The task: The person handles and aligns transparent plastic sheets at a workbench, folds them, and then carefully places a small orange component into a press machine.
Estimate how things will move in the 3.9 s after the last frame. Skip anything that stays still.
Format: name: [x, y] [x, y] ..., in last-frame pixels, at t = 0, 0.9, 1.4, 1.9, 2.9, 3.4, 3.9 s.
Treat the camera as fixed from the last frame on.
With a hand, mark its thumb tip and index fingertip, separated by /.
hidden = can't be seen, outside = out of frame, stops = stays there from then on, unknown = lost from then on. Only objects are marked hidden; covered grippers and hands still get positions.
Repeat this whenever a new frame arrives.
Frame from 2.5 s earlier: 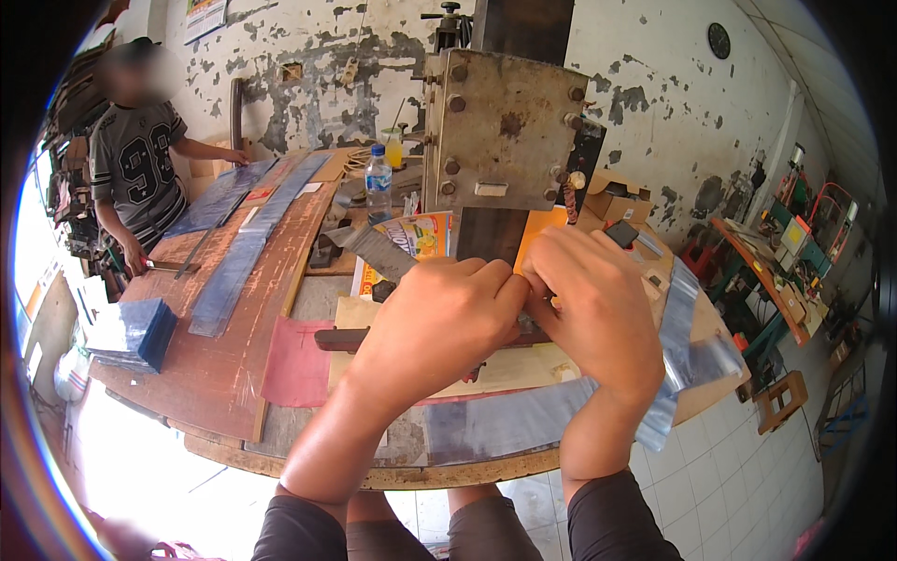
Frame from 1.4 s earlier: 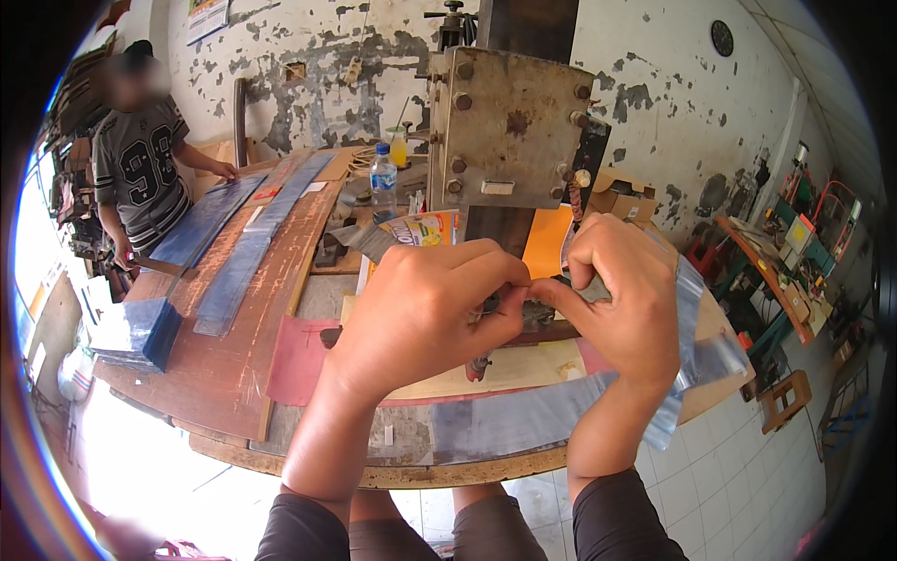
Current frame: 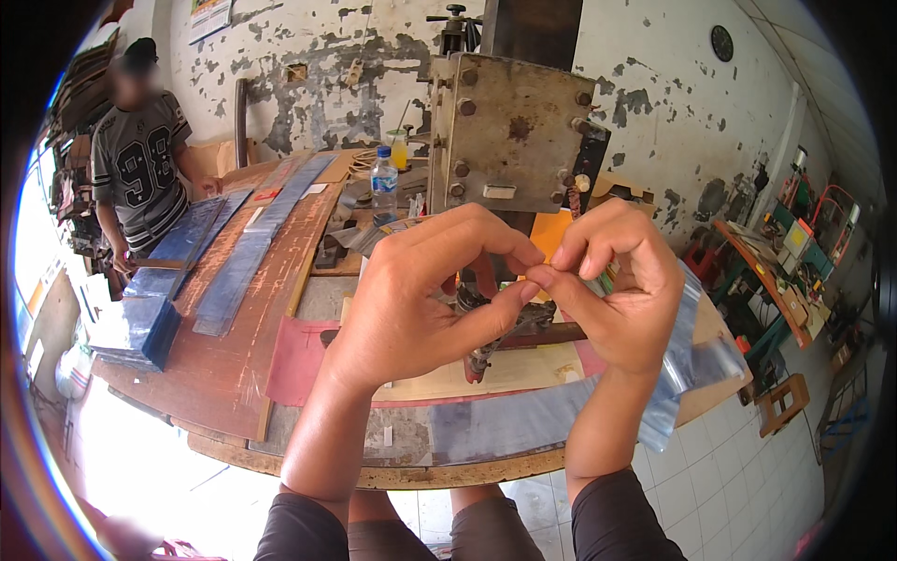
left hand: [521, 288]/[522, 260] [522, 312]/[529, 281] [523, 317]/[528, 286] [526, 302]/[521, 268] [521, 284]/[520, 262] [520, 283]/[514, 260] [533, 289]/[505, 257]
right hand: [537, 266]/[587, 268] [541, 290]/[618, 291] [535, 294]/[613, 295] [633, 187]/[611, 249] [597, 181]/[600, 249] [595, 189]/[585, 235] [559, 227]/[550, 186]

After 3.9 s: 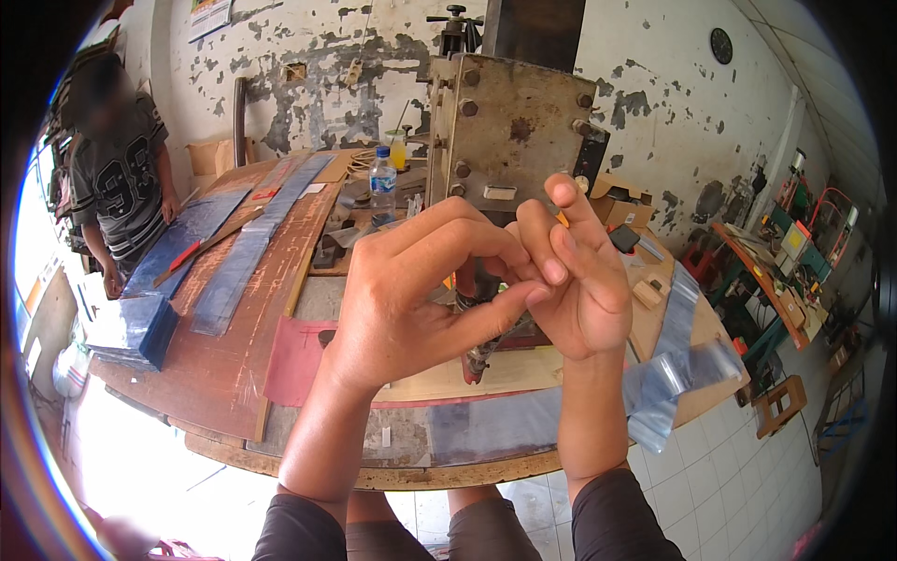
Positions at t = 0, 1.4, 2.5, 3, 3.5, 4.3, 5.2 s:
left hand: [535, 290]/[508, 259] [512, 286]/[530, 278] [512, 285]/[514, 281] [479, 272]/[474, 266] [561, 371]/[571, 360] [437, 461]/[426, 420] [442, 466]/[432, 432]
right hand: [562, 229]/[554, 188] [551, 247]/[557, 223] [555, 255]/[564, 228] [562, 474]/[588, 435] [546, 469]/[567, 444] [551, 471]/[571, 447] [558, 474]/[577, 449]

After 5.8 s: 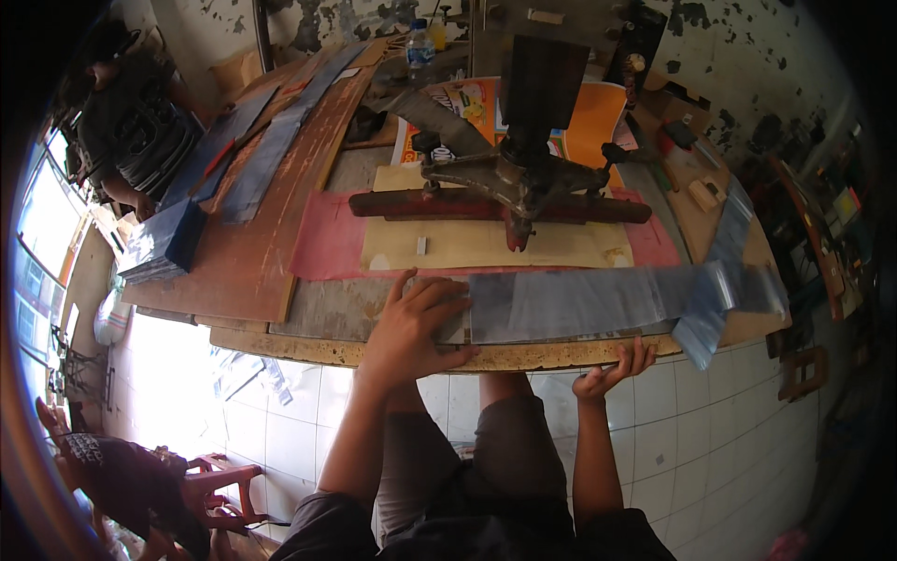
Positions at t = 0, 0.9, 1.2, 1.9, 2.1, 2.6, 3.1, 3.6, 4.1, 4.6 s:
long transparent bluish plastic strip: [610, 300] [610, 300] [610, 300] [626, 291] [625, 288] [620, 290] [632, 288] [808, 289] [868, 328] [761, 367]
left hand: [470, 348]/[467, 303] [467, 345]/[469, 297] [469, 343]/[470, 304] [469, 344]/[467, 306] [467, 344]/[465, 306] [468, 345]/[466, 309] [467, 345]/[465, 307] [468, 343]/[464, 304] outside/[610, 467] [562, 535]/[565, 442]
right hand: [598, 370]/[620, 344] [599, 371]/[622, 344] [602, 371]/[623, 344] [673, 269]/[676, 260] [662, 266]/[676, 261] [668, 269]/[674, 270] [688, 269]/[691, 267] [844, 286]/[839, 272] unknown

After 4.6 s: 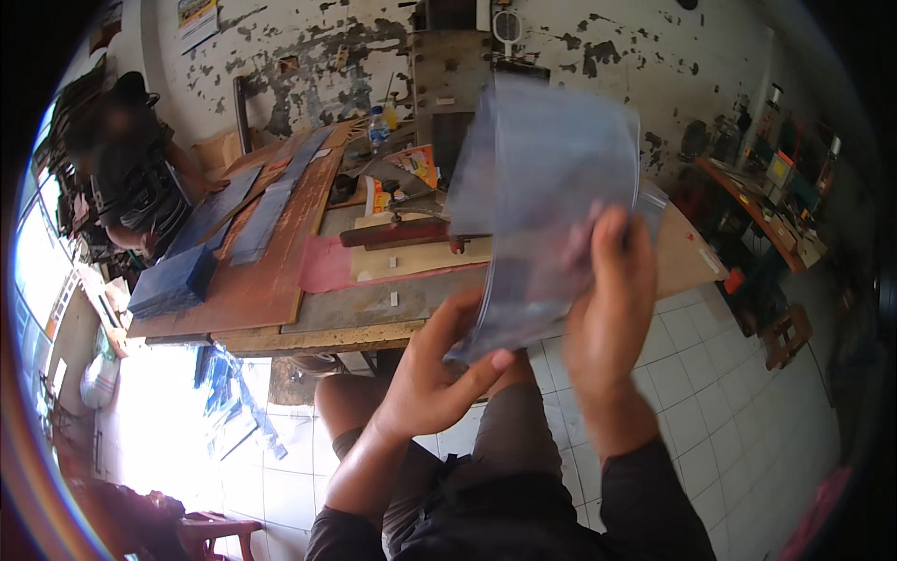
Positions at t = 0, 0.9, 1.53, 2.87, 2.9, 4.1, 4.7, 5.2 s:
long transparent bluish plastic strip: [554, 196] [469, 359] [471, 360] [647, 356] [664, 364] [551, 431] [552, 426] [518, 444]
left hand: [506, 360]/[488, 300] [484, 453]/[485, 439] [483, 470]/[484, 467] [531, 462]/[540, 446] [537, 462]/[546, 447] [535, 463]/[544, 448] [515, 474]/[521, 467] [475, 486]/[460, 476]
right hand: [610, 223]/[586, 230] [498, 436]/[500, 433] [469, 318]/[470, 297] [678, 363]/[696, 354] [689, 369]/[708, 361] [589, 418]/[598, 418] [566, 421]/[569, 413] [534, 412]/[522, 409]

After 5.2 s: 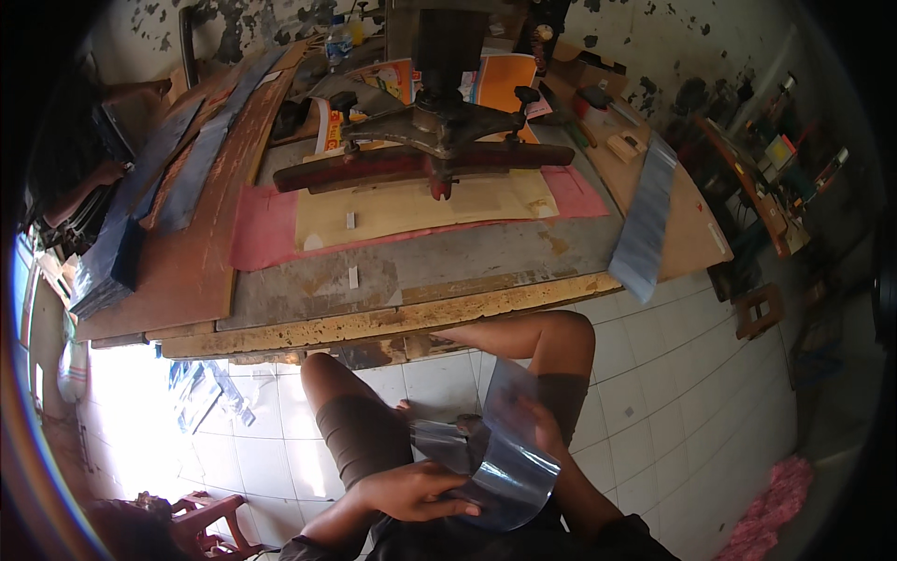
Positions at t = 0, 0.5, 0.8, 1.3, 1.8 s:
long transparent bluish plastic strip: [513, 456] [550, 353] [511, 347] stops
left hand: [470, 516]/[451, 502] [455, 474]/[456, 458] [457, 454]/[456, 442] stops
right hand: [523, 398]/[508, 390] [615, 293]/[652, 260] [547, 259]/[567, 224] [540, 234]/[547, 209] [542, 230]/[547, 213]

